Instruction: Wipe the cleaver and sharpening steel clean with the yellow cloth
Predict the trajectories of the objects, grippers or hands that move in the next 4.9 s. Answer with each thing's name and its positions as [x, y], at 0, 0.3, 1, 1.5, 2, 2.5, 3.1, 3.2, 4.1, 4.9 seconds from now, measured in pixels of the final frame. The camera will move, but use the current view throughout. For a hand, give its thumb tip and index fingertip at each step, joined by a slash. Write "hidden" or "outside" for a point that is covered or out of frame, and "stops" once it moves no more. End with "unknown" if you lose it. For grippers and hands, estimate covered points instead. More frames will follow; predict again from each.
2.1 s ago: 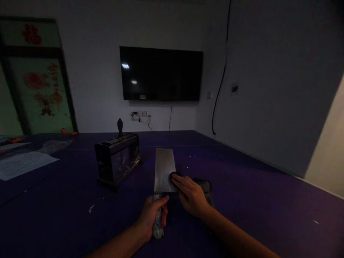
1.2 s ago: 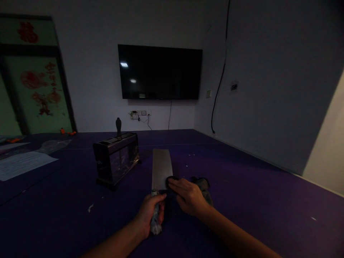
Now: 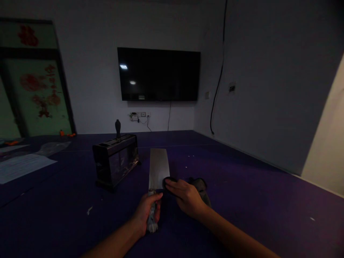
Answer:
steel cleaver with marbled handle: [157, 180] [157, 180] [161, 181] [160, 180] [159, 180] [163, 181] [163, 181] [162, 181] [169, 187] [170, 187]
yellow and grey cloth: [190, 189] [190, 189] [191, 187] [191, 187] [191, 188] [192, 187] [192, 186] [192, 187] [189, 173] [188, 172]
left hand: [162, 192]/[159, 203] [162, 193]/[159, 202] [165, 198]/[162, 209] [165, 198]/[161, 205] [164, 197]/[161, 204] [166, 201]/[162, 213] [166, 201]/[163, 213] [166, 201]/[163, 212] [169, 208]/[163, 217] [169, 208]/[164, 214]
right hand: [179, 195]/[164, 187] [179, 197]/[164, 188] [181, 190]/[167, 179] [181, 192]/[167, 181] [180, 195]/[167, 187] [183, 186]/[172, 175] [183, 186]/[172, 175] [183, 187]/[172, 177] [191, 174]/[185, 159] [190, 179]/[183, 164]

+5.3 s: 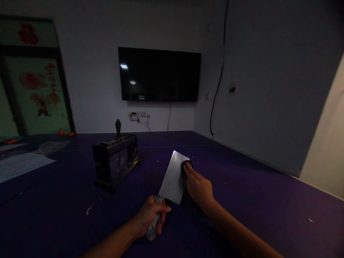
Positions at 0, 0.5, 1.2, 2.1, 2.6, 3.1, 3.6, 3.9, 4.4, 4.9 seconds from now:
steel cleaver with marbled handle: [169, 187] [171, 188] [166, 184] [163, 180] [165, 185] [169, 182] [173, 191] stops
yellow and grey cloth: [188, 173] [188, 173] [189, 184] [186, 188] [185, 186] [185, 189] [187, 176] stops
left hand: [170, 207]/[165, 215] [170, 210]/[166, 216] [166, 204]/[164, 210] [164, 200]/[162, 206] [167, 205]/[164, 209] [168, 206]/[166, 213] [171, 213]/[169, 213] [171, 212]/[168, 215] stops
right hand: [191, 179]/[182, 166] [191, 177]/[181, 165] [183, 188]/[170, 178] [176, 199]/[163, 192] [178, 194]/[166, 186] [175, 201]/[162, 192] [189, 180]/[177, 168] [186, 184]/[174, 173] [189, 180]/[179, 168] [188, 181]/[177, 168]

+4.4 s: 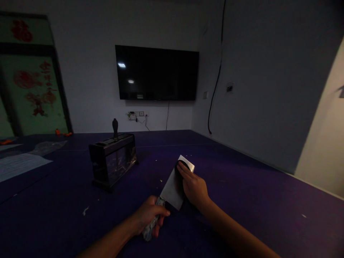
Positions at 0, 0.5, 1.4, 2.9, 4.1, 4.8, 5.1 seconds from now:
steel cleaver with marbled handle: [170, 191] [170, 191] [171, 191] [169, 188] [161, 184] [133, 138] [106, 111]
yellow and grey cloth: [185, 175] [184, 175] [185, 173] [186, 172] [179, 183] [185, 184] [186, 183]
left hand: [168, 212]/[165, 214] [169, 213]/[166, 216] [169, 212]/[165, 214] [168, 209]/[163, 214] [163, 203]/[161, 210] [132, 163]/[124, 163] [90, 115]/[80, 108]
right hand: [187, 179]/[176, 167] [186, 180]/[175, 167] [187, 179]/[177, 165] [189, 178]/[179, 164] [177, 193]/[163, 183] [179, 191]/[167, 188] [180, 192]/[167, 188]

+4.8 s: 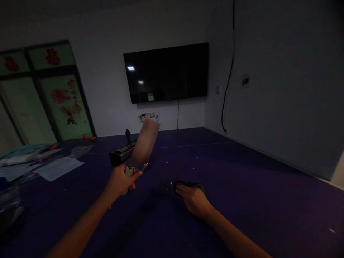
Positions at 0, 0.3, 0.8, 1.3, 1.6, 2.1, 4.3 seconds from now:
steel cleaver with marbled handle: [141, 150] [120, 128] [116, 131] [120, 129] [130, 127] [135, 136] hidden
black-handled sharpening steel: [128, 139] [128, 139] hidden hidden hidden hidden [147, 140]
left hand: [142, 172]/[135, 172] [107, 136]/[100, 130] [101, 131]/[99, 128] [114, 123]/[111, 120] [124, 119]/[125, 121] [137, 129]/[136, 133] [154, 140]/[153, 130]
right hand: [185, 195]/[175, 192] [186, 196]/[175, 192] [187, 195]/[176, 192] [187, 195]/[176, 192] [187, 196]/[176, 192] [186, 196]/[176, 193] [187, 194]/[177, 184]

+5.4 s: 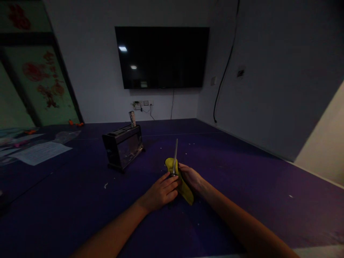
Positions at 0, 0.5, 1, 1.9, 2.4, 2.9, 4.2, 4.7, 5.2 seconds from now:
black-handled sharpening steel: [175, 165] [179, 163] [177, 163] [179, 162] [178, 162] [181, 163] [182, 163] [186, 170] [186, 171]
yellow and grey cloth: [181, 182] hidden hidden [178, 179] [178, 179] [181, 176] [181, 176] [192, 169] [196, 166]
left hand: [176, 195]/[179, 194] [167, 177]/[170, 177] [176, 185]/[174, 193] [177, 187]/[172, 193] [177, 187]/[173, 193] [177, 187]/[174, 192] [179, 189]/[175, 194] [181, 192]/[175, 198] [181, 194]/[174, 201]

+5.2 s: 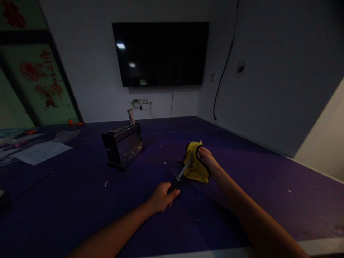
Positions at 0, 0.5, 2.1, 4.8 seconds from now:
black-handled sharpening steel: [185, 168] [181, 164] [177, 157] [88, 119]
yellow and grey cloth: [196, 163] [185, 170] [175, 172] hidden
left hand: [180, 191]/[173, 198] [178, 188]/[173, 193] [175, 183]/[173, 189] [59, 116]/[60, 118]
right hand: [195, 151]/[194, 150] [184, 159]/[183, 159] [176, 164]/[173, 162] unknown

